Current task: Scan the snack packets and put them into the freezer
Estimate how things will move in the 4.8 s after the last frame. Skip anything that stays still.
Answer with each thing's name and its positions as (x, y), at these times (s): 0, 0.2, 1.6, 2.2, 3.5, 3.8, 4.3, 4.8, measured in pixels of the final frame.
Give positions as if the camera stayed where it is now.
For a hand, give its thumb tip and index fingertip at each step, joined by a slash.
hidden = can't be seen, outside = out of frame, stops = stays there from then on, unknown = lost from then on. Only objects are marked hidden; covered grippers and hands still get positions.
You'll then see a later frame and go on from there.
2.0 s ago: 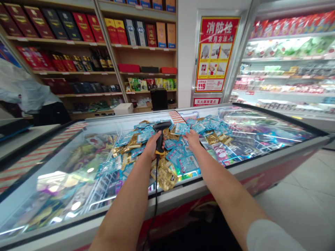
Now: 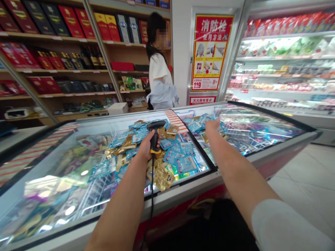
gold snack packet: hidden hidden (175, 132) (177, 126) (207, 119) stops
gold snack packet: hidden hidden hidden hidden (168, 135) (168, 135) (169, 134) (180, 123)

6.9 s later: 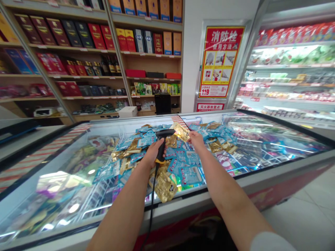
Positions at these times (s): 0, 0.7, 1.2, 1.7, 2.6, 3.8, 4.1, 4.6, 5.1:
gold snack packet: (181, 131) (202, 126) (213, 127) (210, 127) (210, 127) (210, 127) (210, 127) hidden hidden
gold snack packet: (171, 142) (171, 142) (171, 142) (172, 139) (184, 130) (182, 131) (189, 129) (211, 129) (214, 128)
right hand: (188, 133)/(186, 134) (207, 130)/(205, 129) (214, 130)/(217, 127) (169, 143)/(174, 138) (188, 136)/(187, 134) (187, 135)/(186, 134) (193, 131)/(193, 133) (212, 131)/(213, 129) (212, 129)/(220, 128)

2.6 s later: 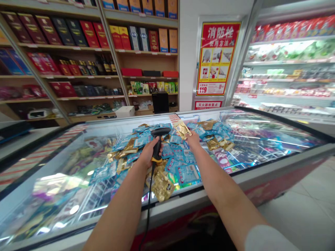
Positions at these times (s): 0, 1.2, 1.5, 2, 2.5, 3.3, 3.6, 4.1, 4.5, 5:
gold snack packet: (182, 129) (179, 129) (186, 128) (208, 127) stops
blue snack packet: hidden hidden hidden (177, 140) (177, 140) (177, 137) (176, 134) (176, 133) (177, 133) (181, 134)
right hand: (185, 134)/(185, 132) (184, 134)/(183, 132) (191, 129)/(190, 131) (210, 129)/(210, 127) (209, 127)/(217, 126) (179, 139)/(183, 134) (180, 135)/(182, 133) (180, 135)/(182, 133) (180, 135)/(183, 132) (184, 133)/(186, 130)

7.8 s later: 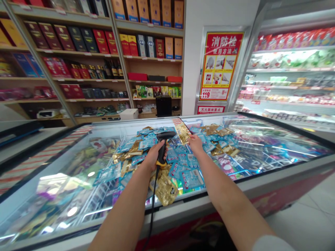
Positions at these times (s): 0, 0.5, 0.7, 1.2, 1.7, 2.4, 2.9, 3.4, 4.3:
black and yellow barcode scanner: (163, 144) (163, 143) (164, 143) (163, 143) (162, 143) (159, 141) (157, 141) (159, 142) (163, 144)
gold snack packet: (183, 133) (182, 134) (182, 135) (185, 138) (198, 136) stops
blue snack packet: hidden hidden hidden hidden hidden hidden (181, 149) (181, 148) (182, 135)
left hand: (165, 141)/(167, 146) (165, 140)/(167, 149) (165, 140)/(167, 149) (165, 140)/(167, 149) (164, 140)/(166, 148) (159, 139)/(163, 142) (158, 138)/(161, 142) (160, 138)/(163, 143) (166, 141)/(167, 149)
right hand: (187, 139)/(188, 138) (187, 139)/(187, 137) (187, 139)/(187, 137) (191, 137)/(191, 135) (200, 138)/(200, 135) (198, 139)/(197, 137) (185, 143)/(185, 147) (182, 146)/(184, 145) (183, 139)/(184, 140)

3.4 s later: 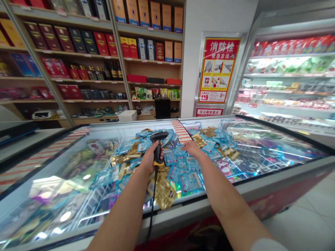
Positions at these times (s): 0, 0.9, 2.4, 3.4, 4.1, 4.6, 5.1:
blue snack packet: (180, 151) (181, 137) (199, 137) (200, 139) hidden hidden hidden
blue snack packet: hidden hidden hidden (173, 150) (179, 140) (182, 140) (179, 145)
left hand: (160, 141)/(162, 146) (165, 143)/(166, 152) (160, 141)/(162, 146) (160, 140)/(162, 145) (162, 141)/(163, 148) stops
right hand: (181, 149)/(183, 148) (182, 142)/(183, 143) (200, 141)/(201, 139) (172, 155)/(172, 144) (183, 140)/(185, 140) (187, 138)/(186, 136) (185, 140)/(185, 138)

